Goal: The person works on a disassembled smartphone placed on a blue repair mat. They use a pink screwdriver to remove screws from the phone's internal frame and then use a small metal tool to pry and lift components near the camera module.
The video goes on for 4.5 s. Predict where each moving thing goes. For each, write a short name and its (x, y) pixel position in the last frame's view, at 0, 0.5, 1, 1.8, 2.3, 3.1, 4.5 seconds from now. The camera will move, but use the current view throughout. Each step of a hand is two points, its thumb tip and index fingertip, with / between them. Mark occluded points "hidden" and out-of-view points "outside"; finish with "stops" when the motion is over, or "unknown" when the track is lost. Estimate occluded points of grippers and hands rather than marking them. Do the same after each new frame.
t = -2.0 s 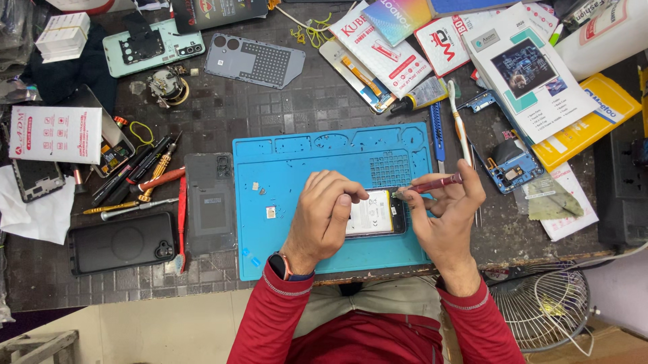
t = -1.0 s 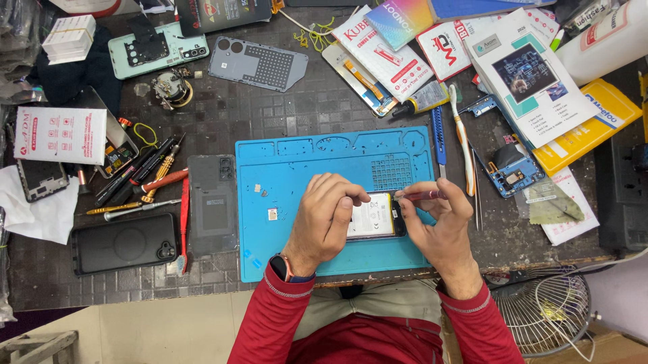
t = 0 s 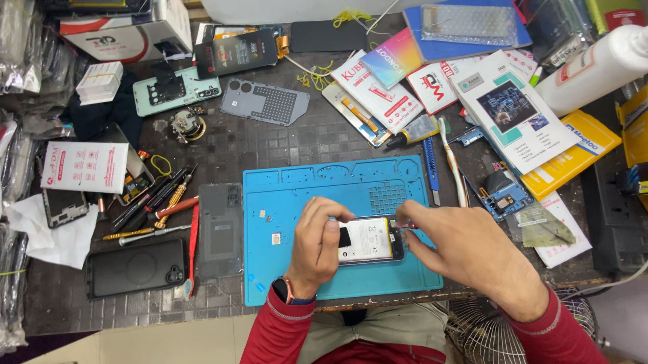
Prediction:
pink precision screwdriver: (407, 223) (403, 227) hidden hidden hidden (400, 212) (316, 171)
left hand: (334, 221)/(344, 218) (287, 220)/(289, 207) (262, 220)/(258, 211) (272, 217)/(273, 208) (266, 219)/(269, 208) (269, 219)/(277, 209) (254, 247)/(270, 243)
right hand: (407, 234)/(411, 219) (404, 229)/(419, 215) (397, 222)/(418, 210) (394, 219)/(418, 208) (394, 214)/(423, 212) (389, 216)/(403, 202) (319, 174)/(324, 171)

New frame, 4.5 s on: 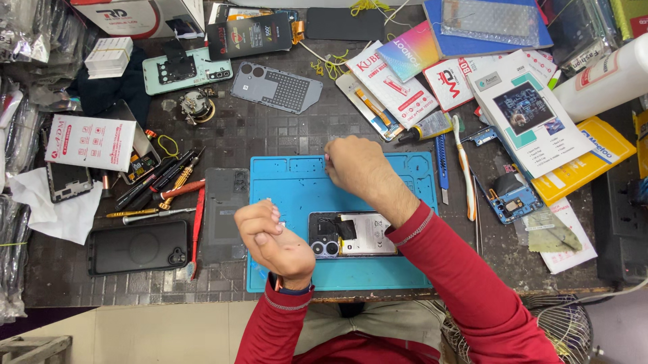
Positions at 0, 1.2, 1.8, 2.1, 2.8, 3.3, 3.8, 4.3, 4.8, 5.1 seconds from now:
pink precision screwdriver: (327, 160) (375, 187) (396, 185) (407, 223) (407, 266) (456, 245) (444, 260) (440, 253) (439, 253) (435, 250)
left hand: (262, 232)/(278, 229) (357, 267)/(347, 260) (350, 261)/(339, 252) (340, 250)/(345, 236) (367, 240)/(374, 251) (355, 226)/(361, 249) (363, 235)/(376, 251) (365, 235)/(376, 251) (368, 236)/(378, 253) (359, 232)/(377, 253)
right hand: (330, 163)/(334, 160) (367, 193)/(372, 185) (378, 185)/(382, 179) (385, 222)/(388, 211) (386, 258)/(394, 247) (454, 244)/(483, 234) (402, 256)/(483, 239) (399, 255)/(471, 234) (401, 254)/(473, 228) (400, 255)/(480, 220)

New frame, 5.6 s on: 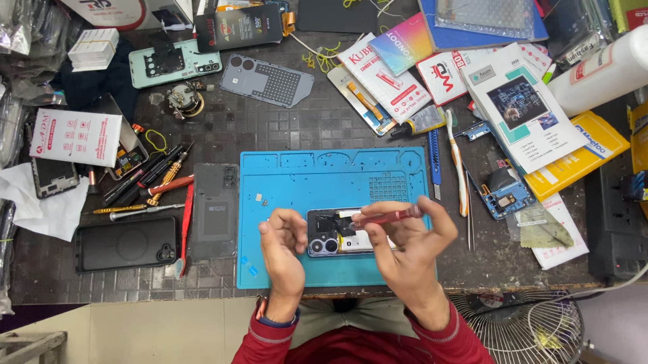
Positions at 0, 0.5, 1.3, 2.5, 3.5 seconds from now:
pink precision screwdriver: (388, 216) (329, 201) (309, 211) (309, 205) (311, 213)
left hand: (262, 222)/(304, 228) (248, 223)/(290, 229) stops
right hand: (371, 226)/(413, 199) (327, 213)/(340, 180) (312, 221)/(310, 193) (309, 218)/(311, 196) (309, 225)/(312, 207)

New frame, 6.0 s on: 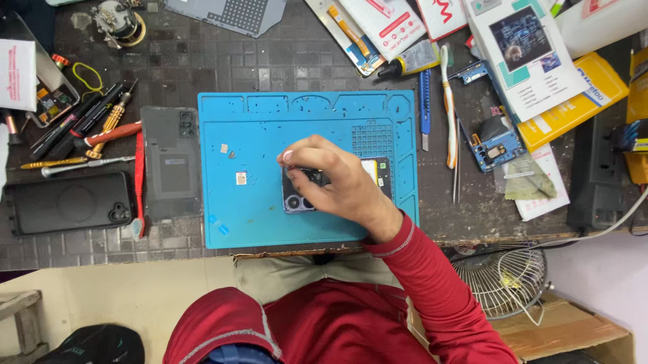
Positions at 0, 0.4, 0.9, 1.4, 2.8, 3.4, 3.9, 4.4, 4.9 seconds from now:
pink precision screwdriver: (285, 160) (284, 161) (340, 132) (373, 90) (332, 145) (315, 160) (316, 163) stops
right hand: (290, 173)/(291, 157) (290, 173)/(292, 156) (333, 142)/(362, 113) (369, 100)/(393, 51) (328, 147)/(337, 103) (313, 171)/(310, 128) (313, 175)/(310, 133) (312, 180)/(309, 137) (312, 183)/(309, 139)

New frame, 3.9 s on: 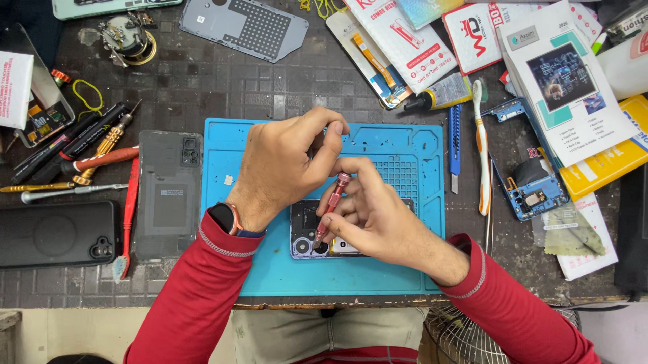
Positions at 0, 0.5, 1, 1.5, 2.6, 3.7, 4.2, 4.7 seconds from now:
pink precision screwdriver: (332, 205) (332, 206) (332, 209) (332, 207) (302, 260) (307, 252) (313, 259) (306, 258)
left hand: (338, 125)/(339, 128) (332, 119)/(334, 117) (324, 114)/(319, 95) (324, 113)/(316, 89) (320, 112)/(311, 86) (354, 153)/(352, 142) (351, 171)/(355, 161) (353, 174)/(352, 167)
right hand: (328, 218)/(328, 173) (327, 224)/(327, 177) (327, 227)/(327, 180) (328, 226)/(329, 181) (311, 275)/(306, 268) (323, 266)/(316, 258) (323, 279)/(314, 269) (316, 268)/(311, 266)

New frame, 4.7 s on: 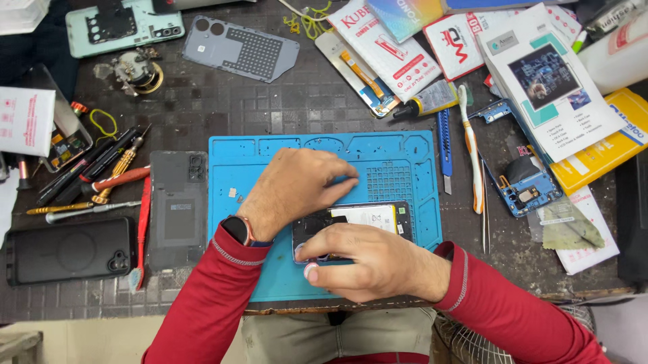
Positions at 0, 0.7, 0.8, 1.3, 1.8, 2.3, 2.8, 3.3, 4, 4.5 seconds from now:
pink precision screwdriver: (310, 267) (307, 283) (312, 280) (303, 271) (376, 218) (443, 161) (438, 164) (437, 172) (438, 176) (336, 253)
left hand: (352, 185)/(350, 178) (356, 177)/(351, 170) (355, 181)/(352, 173) (354, 184)/(352, 177) (356, 162)/(343, 155) (356, 155)/(361, 175) (360, 160)/(360, 190) (361, 162)/(361, 191) (353, 160)/(379, 182) (295, 127)/(346, 142)
right hand: (320, 277)/(314, 274) (315, 286)/(296, 300) (316, 285)/(298, 299) (316, 282)/(293, 288) (355, 225)/(397, 208) (403, 171)/(500, 149) (399, 171)/(490, 147) (397, 174)/(481, 155) (395, 182)/(491, 164) (334, 268)/(337, 231)

